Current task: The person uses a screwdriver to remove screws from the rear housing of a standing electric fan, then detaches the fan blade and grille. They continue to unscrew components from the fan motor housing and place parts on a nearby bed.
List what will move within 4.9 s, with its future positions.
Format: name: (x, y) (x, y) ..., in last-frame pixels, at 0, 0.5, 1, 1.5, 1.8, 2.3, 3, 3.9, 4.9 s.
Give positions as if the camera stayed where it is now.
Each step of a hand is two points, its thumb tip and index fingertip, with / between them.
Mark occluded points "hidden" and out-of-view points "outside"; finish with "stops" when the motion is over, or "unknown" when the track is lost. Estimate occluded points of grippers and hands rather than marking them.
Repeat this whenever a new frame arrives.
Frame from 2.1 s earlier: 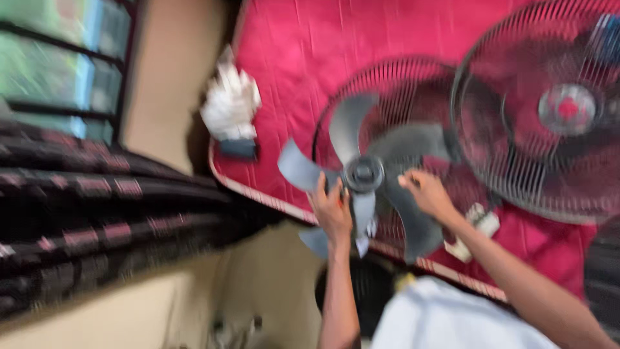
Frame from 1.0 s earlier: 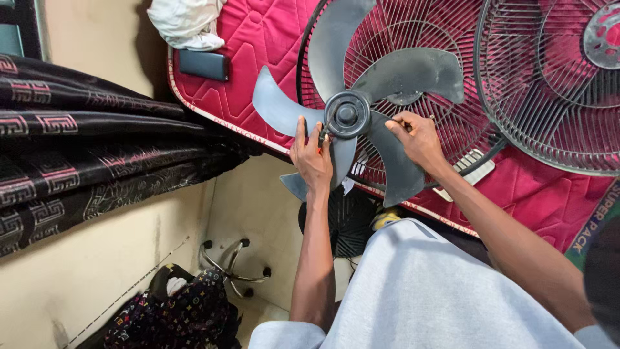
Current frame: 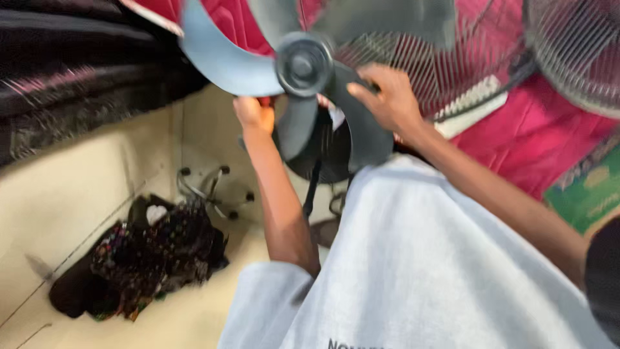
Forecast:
grey five-blade fan propeller: (303, 65) (291, 81) (310, 79) (330, 70) (331, 67) (350, 78) (370, 104) stops
screwdriver with red and black handle: (264, 101) (258, 115) (260, 53) (282, 29) (283, 30) (294, 50) (328, 104) outside outside
left hand: (247, 80)/(252, 77) (237, 89)/(252, 76) (265, 69)/(278, 57) (284, 49)/(294, 37) (294, 54)/(299, 43) (307, 95)/(309, 88) (346, 120)/(328, 115) outside outside
right hand: (351, 93)/(361, 85) (350, 92)/(351, 87) (449, 44)/(453, 40) (416, 89)/(431, 81) (418, 94)/(426, 89) (426, 86)/(427, 84) (420, 58)/(402, 79) (590, 258)/(558, 240) outside

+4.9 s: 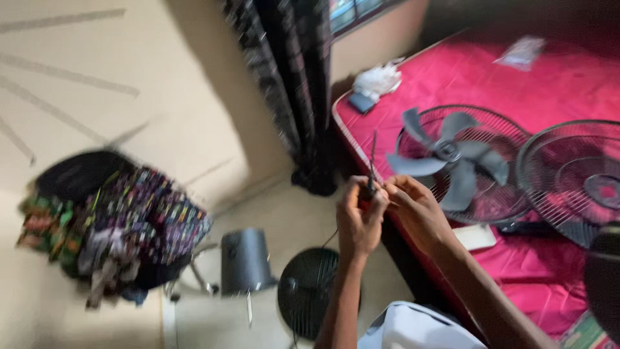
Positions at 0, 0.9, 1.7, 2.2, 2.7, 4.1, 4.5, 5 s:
screwdriver with red and black handle: (371, 179) outside outside outside outside (219, 263) (215, 276) (223, 265)
standing fan body with grey motor housing: (245, 262) (245, 262) (245, 262) (245, 262) (245, 262) (232, 226) (237, 237) (230, 227)
left hand: (381, 192)/(376, 191) outside outside outside outside (228, 268)/(229, 265) (224, 283)/(223, 283) (234, 268)/(235, 267)
right hand: (394, 189)/(387, 189) outside outside (192, 330)/(182, 297) (241, 277)/(220, 250) (235, 258)/(225, 236) (230, 272)/(225, 244) (222, 262)/(215, 236)

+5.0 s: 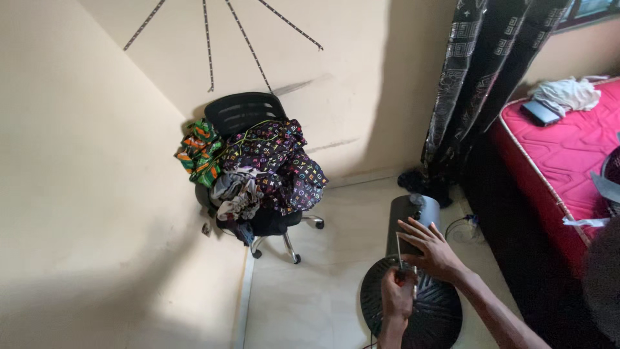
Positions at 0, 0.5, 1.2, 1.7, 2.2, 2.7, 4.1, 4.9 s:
screwdriver with red and black handle: (400, 264) (402, 264) (397, 253) (396, 259) (398, 260) (390, 252) (356, 249) (374, 258)
standing fan body with grey motor housing: (414, 226) (430, 247) (403, 231) (401, 317) (420, 327) (391, 335) (393, 331) (389, 340)
left hand: (415, 271)/(413, 271) (414, 268)/(412, 266) (408, 258)/(401, 262) (404, 263)/(400, 259) (410, 267)/(404, 259) (397, 256)/(391, 254) (367, 254)/(365, 255) (379, 261)/(376, 261)
right hand: (403, 260)/(396, 230) (409, 267)/(401, 235) (403, 256)/(401, 222) (407, 255)/(406, 230) (410, 243)/(411, 226) (400, 251)/(403, 231) (403, 255)/(407, 239) (397, 259)/(408, 238)

